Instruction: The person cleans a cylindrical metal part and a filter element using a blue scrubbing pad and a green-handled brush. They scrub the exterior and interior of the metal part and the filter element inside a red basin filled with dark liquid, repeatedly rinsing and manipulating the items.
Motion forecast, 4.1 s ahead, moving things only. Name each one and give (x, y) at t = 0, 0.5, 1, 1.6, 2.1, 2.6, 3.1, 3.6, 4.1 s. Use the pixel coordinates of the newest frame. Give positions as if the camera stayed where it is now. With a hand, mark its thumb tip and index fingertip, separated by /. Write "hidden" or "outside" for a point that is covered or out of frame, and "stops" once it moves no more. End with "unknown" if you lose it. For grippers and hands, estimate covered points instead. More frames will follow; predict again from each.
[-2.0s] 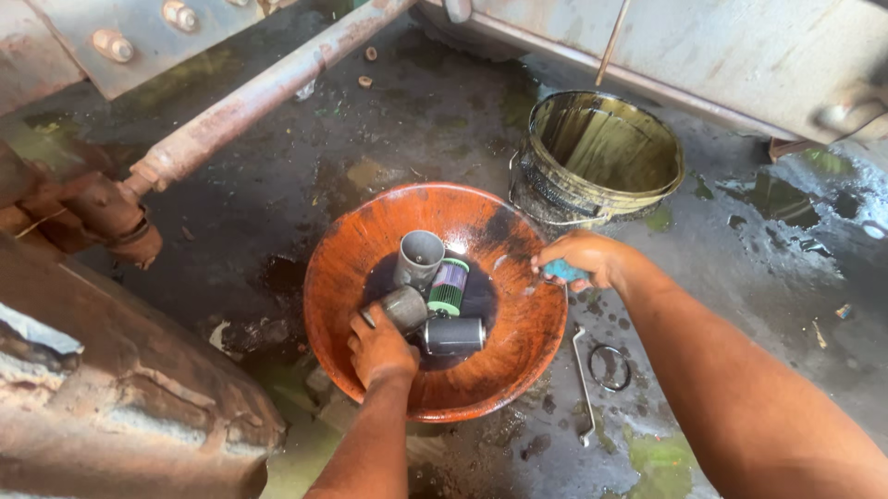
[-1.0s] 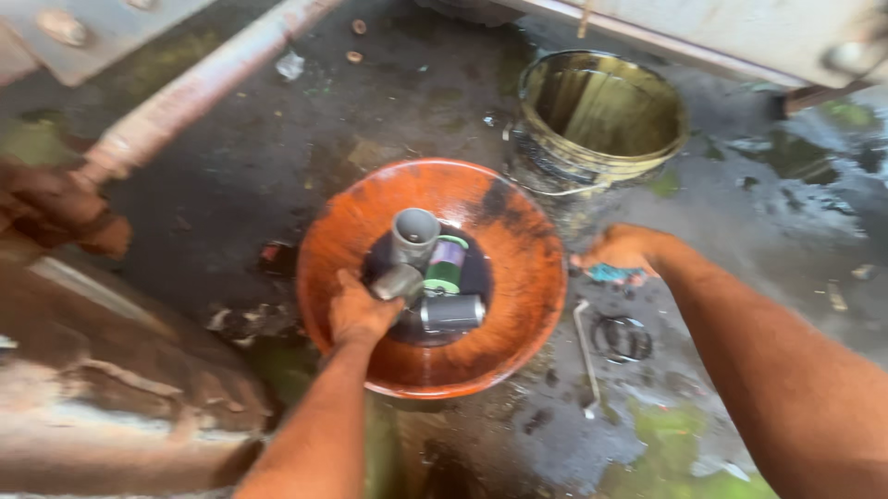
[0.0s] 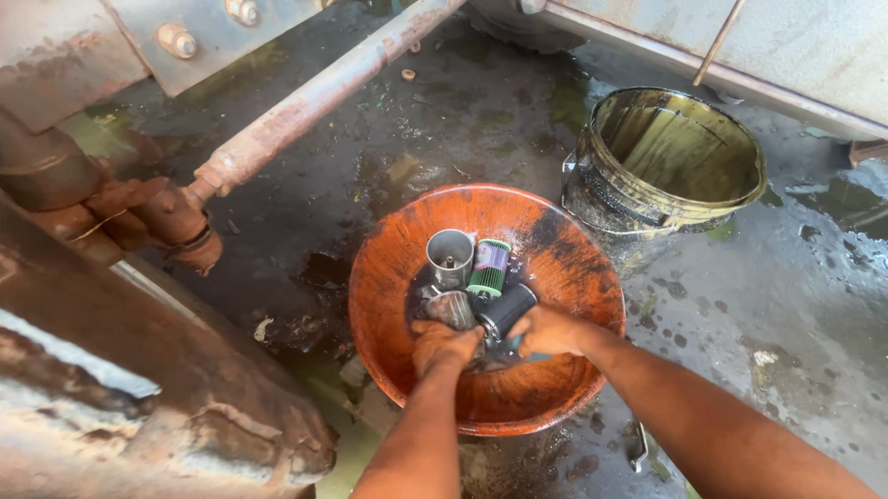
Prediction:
grey metal filter housing cup: (450, 310) (445, 269) (443, 276) (442, 288) (442, 275) (447, 280) (465, 292) (460, 279) (462, 274)
blue scrubbing pad: (527, 349) hidden hidden (470, 359) (480, 278) (479, 281) (506, 290) (483, 258) (496, 317)
left hand: (481, 330)/(419, 333) (433, 277)/(412, 276) (411, 263)/(398, 267) (411, 248)/(410, 249) (428, 246)/(399, 266) (420, 243)/(412, 262) (435, 253)/(441, 254) (423, 246)/(434, 250) (433, 233)/(449, 234)
right hand: (524, 359)/(508, 341) (471, 352)/(472, 350) (463, 362)/(454, 357) (473, 364)/(460, 348) (471, 283)/(463, 256) (512, 312)/(461, 272) (504, 309)/(512, 285) (493, 287)/(476, 252) (502, 292)/(502, 290)

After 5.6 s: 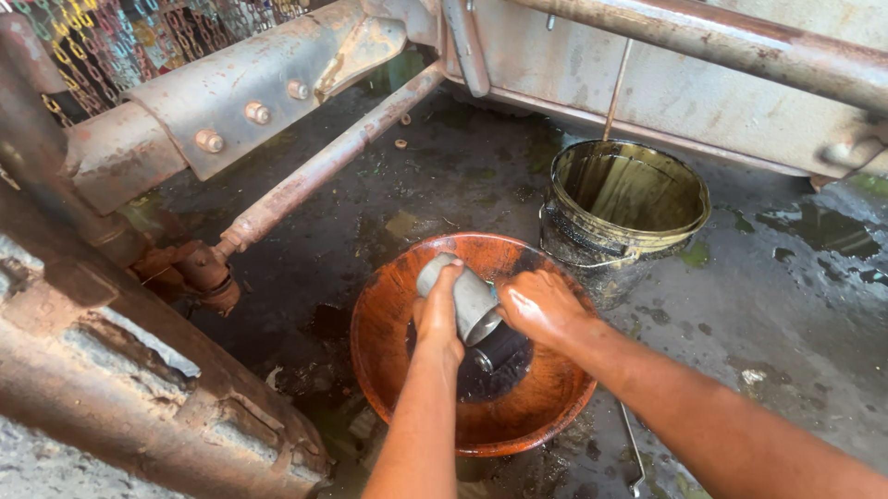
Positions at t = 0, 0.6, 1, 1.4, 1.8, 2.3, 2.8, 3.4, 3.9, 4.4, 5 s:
grey metal filter housing cup: (465, 298) (463, 307) (452, 308) (436, 313) (436, 315) (437, 317) (455, 311) (500, 318) (498, 293) (493, 291) (507, 307)
blue scrubbing pad: hidden hidden (484, 356) (503, 347) (460, 365) (476, 328) (496, 281) (497, 276) (507, 234) (511, 243) (516, 256)
left hand: (455, 263)/(443, 283) (459, 270)/(453, 283) (424, 268)/(453, 278) (395, 285)/(438, 289) (403, 278)/(429, 284) (395, 290)/(427, 291) (410, 290)/(431, 286) (475, 281)/(472, 277) (483, 263)/(468, 240) (470, 252)/(463, 240) (532, 310)/(501, 265)
right hand: (499, 310)/(512, 298) (492, 320)/(506, 315) (458, 322)/(473, 342) (492, 353)/(501, 342) (470, 375)/(468, 360) (482, 367)/(471, 360) (508, 275)/(490, 264) (507, 254)/(492, 290) (516, 224)/(499, 233) (508, 244)/(494, 227) (512, 239)/(495, 247)

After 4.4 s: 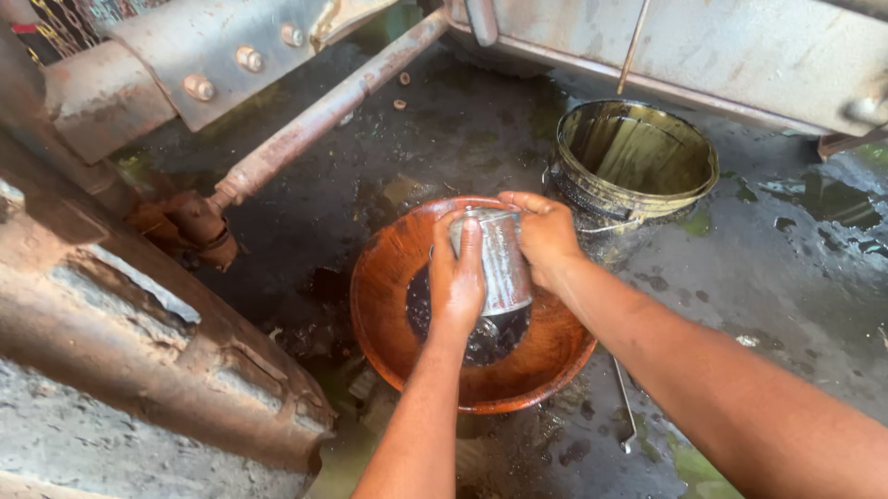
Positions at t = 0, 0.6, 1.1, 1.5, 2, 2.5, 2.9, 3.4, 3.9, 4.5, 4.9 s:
grey metal filter housing cup: (497, 262) (510, 278) (524, 275) (518, 277) (494, 248) (510, 275) (488, 273) (462, 264) (486, 260) (496, 253) (481, 256)
blue scrubbing pad: (514, 216) (520, 228) (520, 240) (520, 240) (520, 240) (537, 222) (503, 225) (478, 229) (484, 222) (509, 207) (507, 213)
left hand: (475, 221)/(467, 209) (536, 280)/(504, 237) (530, 321)/(506, 249) (517, 315)/(497, 247) (517, 278)/(468, 235) (550, 265)/(518, 237) (440, 216)/(487, 232) (396, 225)/(456, 218) (447, 211)/(478, 217) (445, 198)/(470, 215) (437, 200)/(453, 218)
right hand: (511, 217)/(497, 200) (516, 211)/(498, 219) (513, 231)/(507, 245) (500, 244)/(493, 260) (520, 217)/(503, 221) (552, 197)/(525, 215) (511, 202)/(491, 230) (477, 210)/(467, 241) (491, 186)/(483, 227) (509, 186)/(495, 221) (489, 217)/(470, 236)

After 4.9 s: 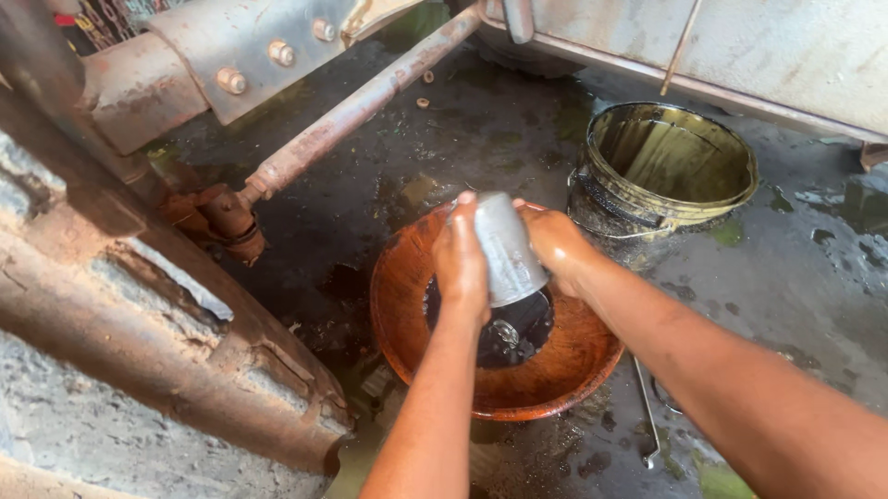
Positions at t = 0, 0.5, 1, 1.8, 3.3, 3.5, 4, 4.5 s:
grey metal filter housing cup: (505, 249) (514, 265) (516, 284) (479, 262) (487, 278) (481, 274) (470, 267) (477, 292)
blue scrubbing pad: (533, 206) (530, 213) (528, 220) hidden (499, 230) (504, 259) hidden hidden
left hand: (464, 190)/(477, 210) (477, 210)/(504, 225) (489, 224)/(514, 240) (429, 230)/(460, 235) (438, 270)/(478, 252) (433, 270)/(474, 250) (428, 248)/(461, 250) (462, 260)/(484, 267)
right hand: (513, 209)/(492, 228) (526, 196)/(508, 223) (536, 205)/(514, 219) (483, 351)/(480, 337) (509, 250)/(492, 227) (502, 263)/(499, 234) (521, 295)/(491, 291) (511, 333)/(495, 324)

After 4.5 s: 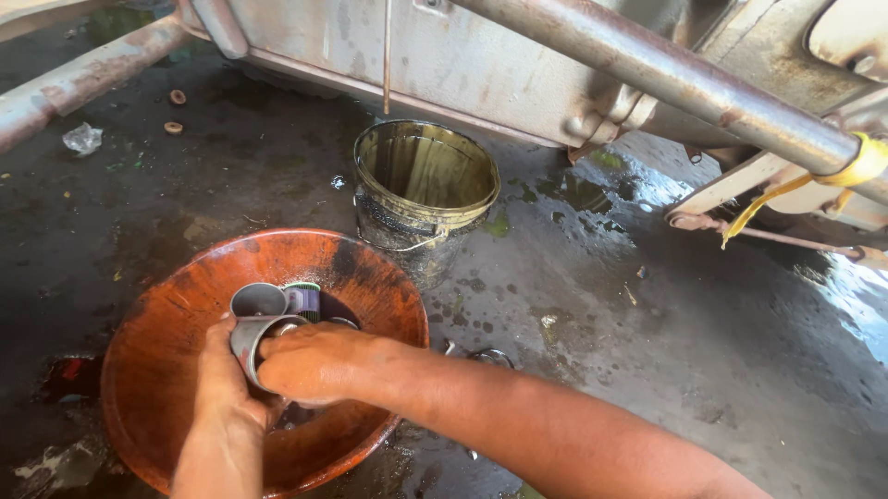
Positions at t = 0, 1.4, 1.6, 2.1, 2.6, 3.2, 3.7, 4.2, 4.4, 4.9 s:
grey metal filter housing cup: (258, 347) (236, 352) (237, 350) (255, 336) (242, 331) (238, 337) (250, 331) stops
blue scrubbing pad: hidden (235, 351) (234, 352) (258, 334) (235, 327) (248, 329) (256, 326) hidden hidden hidden
green-handled tool with yellow shaft: hidden (602, 394) (599, 378) (321, 347) (225, 384) (212, 377) (248, 364) (231, 371) (242, 368) (257, 360)
left hand: (228, 314)/(263, 314) (182, 319)/(218, 309) (164, 328)/(210, 320) (184, 337)/(230, 305) (172, 332)/(229, 304) (172, 338)/(219, 307) (179, 337)/(230, 304) (179, 327)/(242, 302) (174, 324)/(235, 295) (185, 314)/(250, 296)
right hand: (302, 384)/(283, 380) (630, 425)/(628, 404) (618, 418)/(612, 401) (406, 363)/(404, 362) (278, 389)/(266, 377) (283, 389)/(266, 385) (306, 375)/(301, 367) (269, 381)/(263, 365) (273, 375)/(268, 355) (292, 371)/(281, 355)

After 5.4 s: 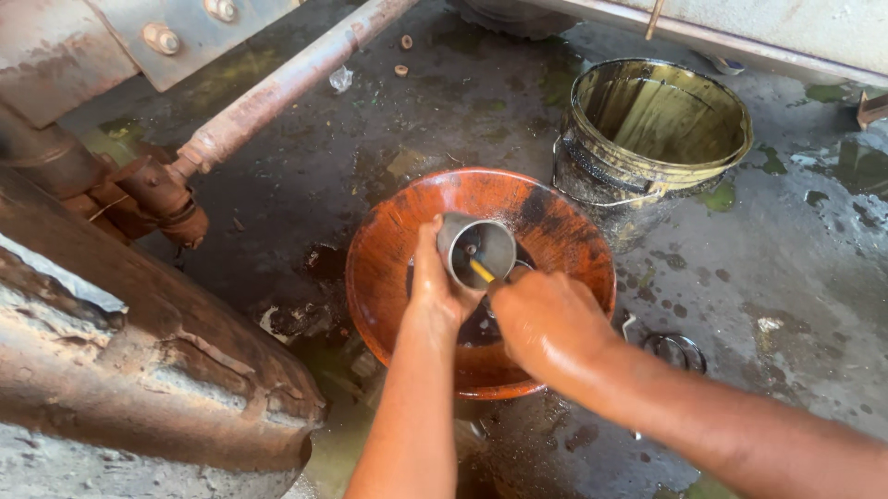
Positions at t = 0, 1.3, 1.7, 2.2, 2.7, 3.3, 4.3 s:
grey metal filter housing cup: (476, 251) (459, 256) (475, 245) (465, 252) (467, 255) (474, 260) (493, 289)
green-handled tool with yellow shaft: (487, 274) (461, 289) (494, 254) (470, 266) (617, 270) (546, 392) hidden
left hand: (432, 216)/(471, 219) (411, 229)/(447, 223) (433, 212)/(471, 214) (420, 237)/(458, 229) (420, 225)/(453, 223) (436, 234)/(464, 231) (459, 259)/(465, 265)
right hand: (508, 315)/(501, 298) (497, 326)/(481, 310) (530, 295)/(529, 285) (519, 309)/(506, 300) (677, 282)/(652, 270) (592, 297)/(611, 307) (520, 321)/(522, 321)

